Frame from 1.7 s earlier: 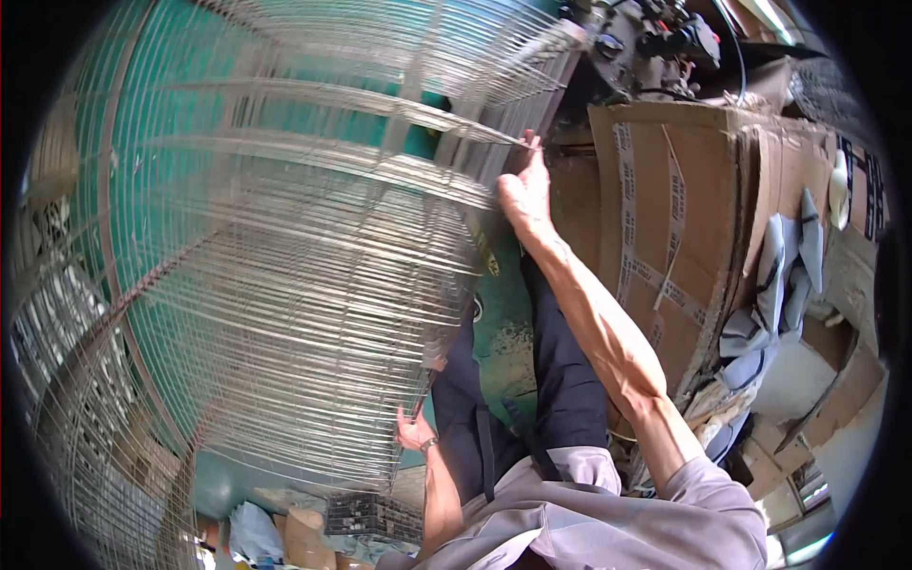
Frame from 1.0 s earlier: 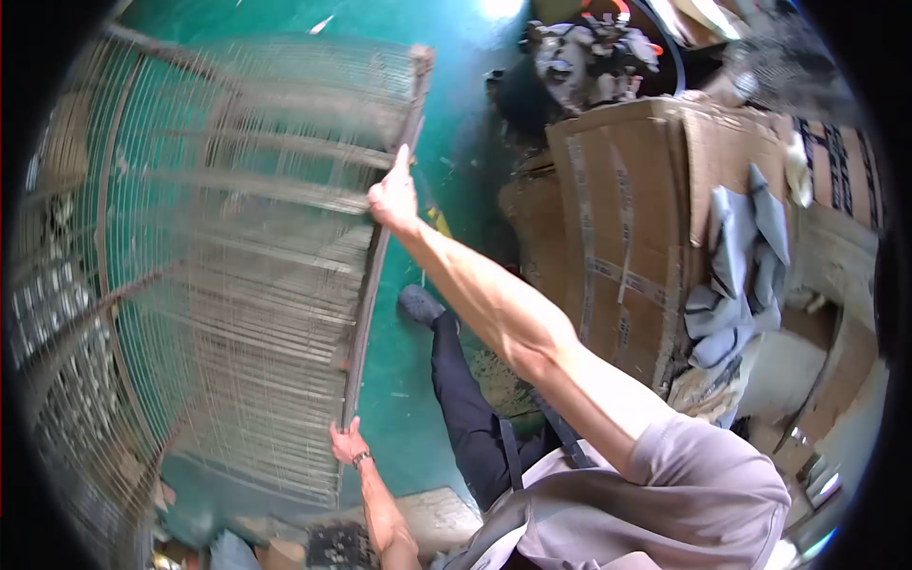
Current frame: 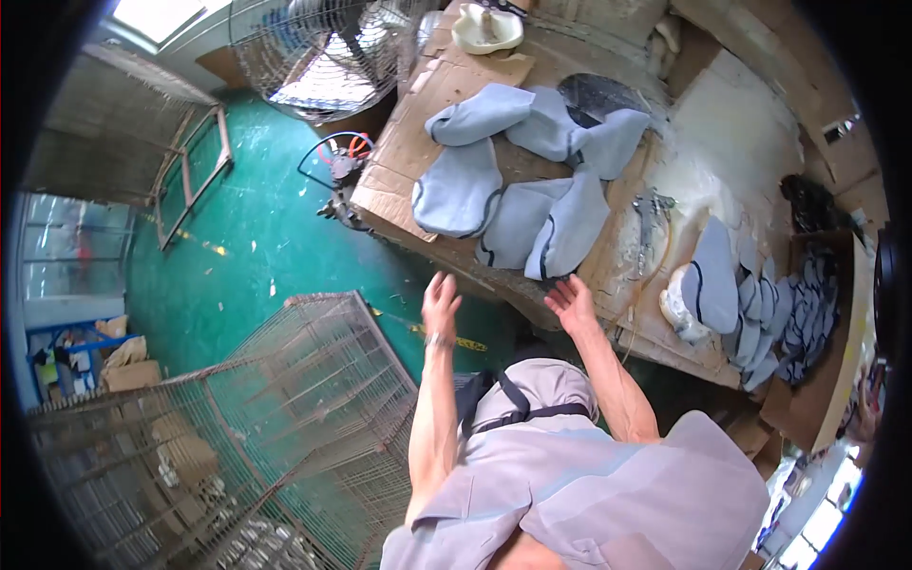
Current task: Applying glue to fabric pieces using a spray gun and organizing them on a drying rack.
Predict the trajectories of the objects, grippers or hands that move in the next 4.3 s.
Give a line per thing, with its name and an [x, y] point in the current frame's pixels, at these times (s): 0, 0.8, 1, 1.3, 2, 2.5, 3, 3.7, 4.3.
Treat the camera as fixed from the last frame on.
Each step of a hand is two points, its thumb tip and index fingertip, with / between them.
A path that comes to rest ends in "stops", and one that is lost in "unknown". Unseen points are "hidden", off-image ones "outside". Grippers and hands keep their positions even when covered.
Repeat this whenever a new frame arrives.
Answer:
pair of gray black-trimmed fabric pieces: [484, 204] [488, 205] [485, 208] [489, 210] [481, 212] [456, 226] [415, 269] [278, 446] [276, 439]
gray black-trimmed fabric piece: [567, 231] [567, 231] [572, 227] [581, 220] [579, 224] [559, 245] [554, 244] [309, 324] [242, 394]
left hand: [447, 285]/[439, 278] [490, 231]/[477, 239] [493, 231]/[481, 237] [498, 231]/[480, 236] [491, 232]/[476, 234] [436, 256]/[417, 253] [382, 309]/[365, 302] [287, 467]/[286, 470] [293, 443]/[298, 438]
right hand: [570, 277]/[563, 279] [583, 259]/[579, 262] [581, 251]/[579, 256] [576, 242]/[578, 249] [583, 261]/[579, 258] [572, 274]/[569, 282] [582, 263]/[578, 261] [306, 320]/[314, 312] [270, 413]/[257, 405]

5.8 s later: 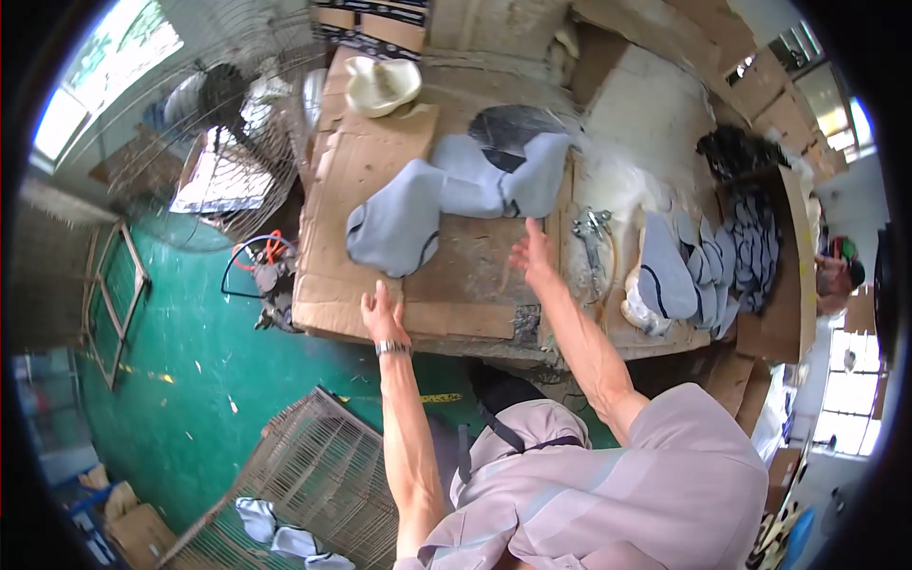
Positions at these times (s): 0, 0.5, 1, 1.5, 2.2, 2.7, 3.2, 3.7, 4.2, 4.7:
gray black-trimmed fabric piece: [396, 221] [404, 219] [273, 499] [331, 568] [344, 531] stops
pair of gray black-trimmed fabric pieces: [502, 178] [501, 167] [307, 346] [271, 504] [282, 489] stops
left hand: [378, 286]/[366, 296] [384, 247]/[366, 246] [288, 514]/[267, 498] [364, 569]/[370, 567] [380, 523]/[386, 507] [403, 533]/[405, 524] [447, 460]/[442, 444] [688, 355]/[684, 349] [700, 328]/[677, 322] [705, 281]/[687, 286]
right hand: [524, 221]/[519, 233] [503, 184]/[515, 182] [324, 376]/[307, 324] [296, 519]/[287, 508] [363, 511]/[346, 499] [366, 524]/[353, 500] [506, 437]/[496, 423] [692, 372]/[684, 371] [716, 357]/[707, 359] [735, 310]/[732, 315]

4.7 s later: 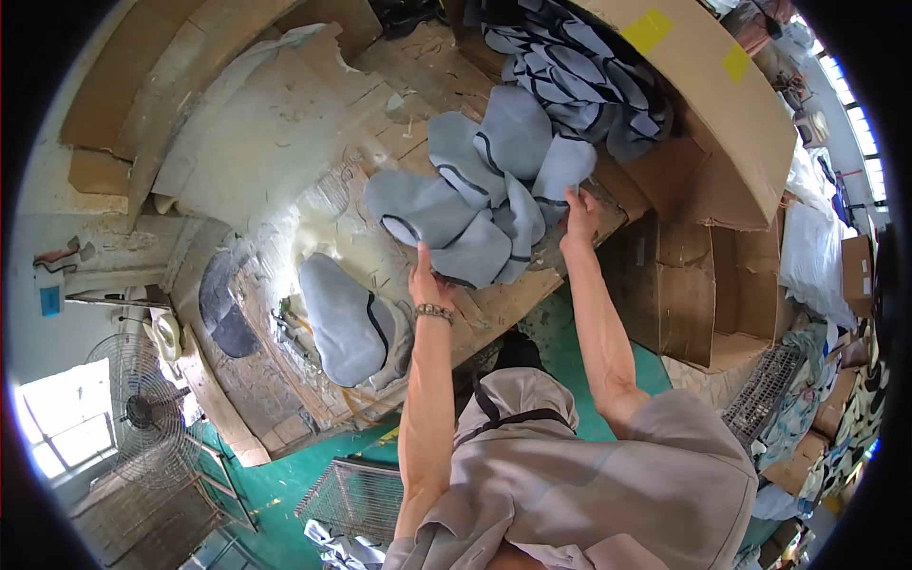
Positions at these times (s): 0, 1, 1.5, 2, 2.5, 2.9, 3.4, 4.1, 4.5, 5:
large bunch of gray fabric pieces: [482, 192] [475, 179] [268, 278] [360, 542] outside outside outside outside outside outside
left hand: [422, 244]/[428, 252] [400, 216]/[399, 215] [200, 373]/[194, 352] outside/[380, 561] outside outside [520, 563]/[522, 554] outside/[521, 562] outside/[519, 560] outside/[537, 569]
right hand: [567, 191]/[578, 192] [557, 165]/[558, 151] [486, 109]/[477, 92] [323, 488]/[312, 473] outside outside [446, 551]/[444, 544] outside [515, 569]/[515, 568] outside

